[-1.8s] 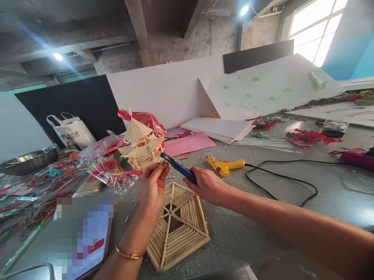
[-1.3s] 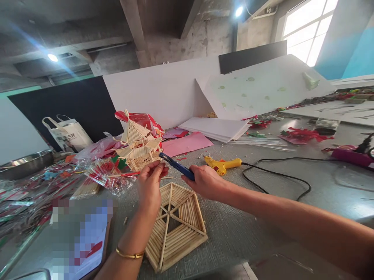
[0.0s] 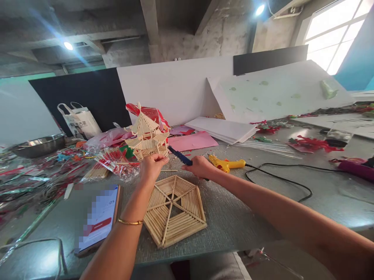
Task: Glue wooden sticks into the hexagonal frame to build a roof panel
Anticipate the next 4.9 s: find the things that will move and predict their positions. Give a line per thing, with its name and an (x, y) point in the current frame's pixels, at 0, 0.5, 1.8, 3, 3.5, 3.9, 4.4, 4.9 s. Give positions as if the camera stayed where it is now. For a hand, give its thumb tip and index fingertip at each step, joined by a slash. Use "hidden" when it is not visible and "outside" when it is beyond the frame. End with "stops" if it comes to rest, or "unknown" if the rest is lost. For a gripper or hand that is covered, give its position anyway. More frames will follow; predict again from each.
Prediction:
blue-handled cutting pliers: (182, 158) (177, 164) (178, 163) (178, 163) (178, 162) (179, 156) (177, 154) (168, 166)
short wooden stick piece: (165, 156) (182, 209) hidden hidden (180, 205) (171, 176) (159, 165) (154, 163)
left hand: (168, 160)/(166, 161) (180, 207)/(181, 211) (172, 209)/(174, 218) (174, 209)/(176, 217) (178, 205)/(177, 211) (172, 179)/(171, 183) (162, 169)/(160, 168) (157, 165)/(157, 162)
right hand: (181, 167)/(190, 170) (177, 171)/(187, 164) (176, 167)/(187, 162) (177, 168)/(187, 162) (177, 168)/(188, 163) (181, 160)/(190, 166) (187, 166)/(185, 159) (181, 177)/(179, 170)

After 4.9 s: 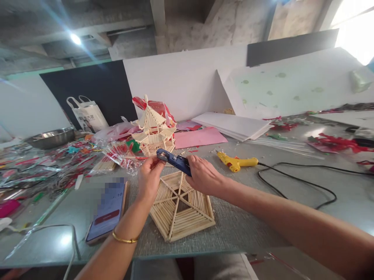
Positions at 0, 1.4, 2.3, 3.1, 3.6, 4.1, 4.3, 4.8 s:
right hand: (189, 173)/(188, 166) (185, 171)/(188, 169) (187, 172)/(190, 168) (185, 171)/(189, 169) stops

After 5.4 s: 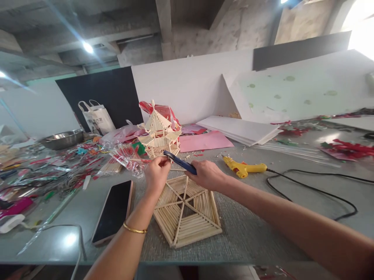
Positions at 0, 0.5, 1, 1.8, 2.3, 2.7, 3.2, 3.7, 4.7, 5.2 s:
blue-handled cutting pliers: (182, 163) (181, 163) (188, 158) (185, 159) (182, 159) (192, 153) (186, 160) (186, 160) (199, 155) (197, 166)
short wooden stick piece: (168, 159) (167, 159) (171, 158) (171, 157) (168, 156) (172, 158) (172, 157) (171, 157) (172, 159) (181, 164)
left hand: (169, 161)/(170, 160) (168, 161)/(169, 160) (169, 159)/(170, 158) (173, 159)/(174, 159) (170, 158)/(171, 157) (173, 158)/(174, 159) (174, 158)/(174, 159) (172, 158)/(173, 158) (175, 161)/(174, 160) (182, 168)/(180, 168)
right hand: (187, 171)/(194, 172) (186, 171)/(192, 170) (188, 170)/(194, 169) (189, 169)/(197, 167) (185, 168)/(193, 167) (192, 163)/(199, 164) (189, 170)/(196, 167) (190, 170)/(196, 167) (198, 163)/(207, 159) (195, 158)/(200, 153)

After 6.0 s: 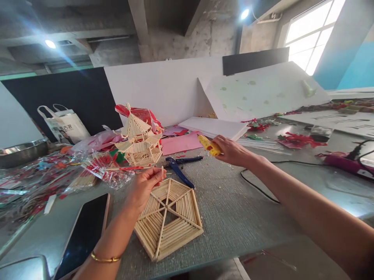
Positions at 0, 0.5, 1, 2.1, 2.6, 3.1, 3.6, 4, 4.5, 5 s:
yellow hot glue gun: (210, 146) (197, 176) (195, 177) (192, 178) (191, 179) (192, 179) (192, 179) (192, 179) (194, 178) (203, 170)
right hand: (216, 154)/(211, 147) (198, 180)/(198, 174) (196, 180)/(199, 176) (197, 180)/(201, 177) (197, 181)/(201, 178) (197, 180)/(203, 178) (198, 181)/(203, 178) (198, 180)/(205, 179) (198, 181)/(205, 178) (196, 181)/(198, 173)

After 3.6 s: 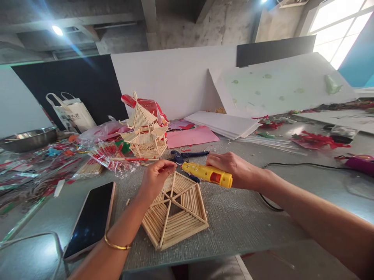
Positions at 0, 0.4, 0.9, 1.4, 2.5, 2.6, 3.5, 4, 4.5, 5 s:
yellow hot glue gun: (207, 174) (208, 174) (207, 173) (207, 166) (210, 173) (209, 173) (209, 174) (207, 171) (204, 177) (202, 184)
short wooden stick piece: (175, 165) (175, 165) (176, 165) (175, 165) (175, 164) (175, 164) (175, 164) (174, 161) (163, 161) (167, 166)
left hand: (175, 168)/(176, 166) (175, 167)/(176, 166) (176, 167)/(176, 166) (177, 167)/(176, 167) (175, 165)/(174, 165) (175, 166)/(175, 164) (173, 167)/(175, 166) (174, 165)/(173, 164) (163, 158)/(161, 161) (167, 161)/(165, 163)
right hand: (206, 176)/(212, 174) (207, 176)/(214, 175) (207, 176)/(214, 175) (205, 176)/(207, 169) (208, 178)/(208, 173) (208, 179)/(211, 174) (207, 181)/(217, 177) (207, 174)/(213, 172) (205, 175)/(207, 174) (203, 180)/(206, 181)

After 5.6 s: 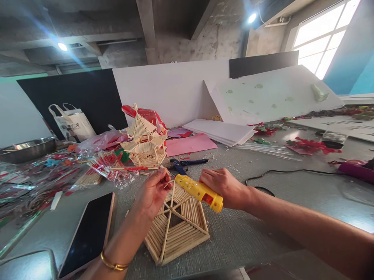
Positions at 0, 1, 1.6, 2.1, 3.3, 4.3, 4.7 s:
yellow hot glue gun: (200, 192) (216, 163) (216, 164) (217, 163) (216, 163) (216, 163) (215, 166)
short wooden stick piece: (166, 175) (177, 214) (178, 215) (180, 216) (178, 217) (179, 215) (177, 214)
left hand: (166, 171)/(165, 173) (175, 216)/(173, 223) (171, 217)/(171, 225) (173, 217)/(168, 226) (176, 216)/(172, 227) (172, 217)/(174, 227) (172, 216)/(176, 224)
right hand: (201, 188)/(206, 190) (219, 170)/(220, 164) (221, 171)/(220, 166) (221, 171)/(221, 166) (220, 171)/(222, 166) (222, 171)/(224, 168) (216, 162)/(209, 156)

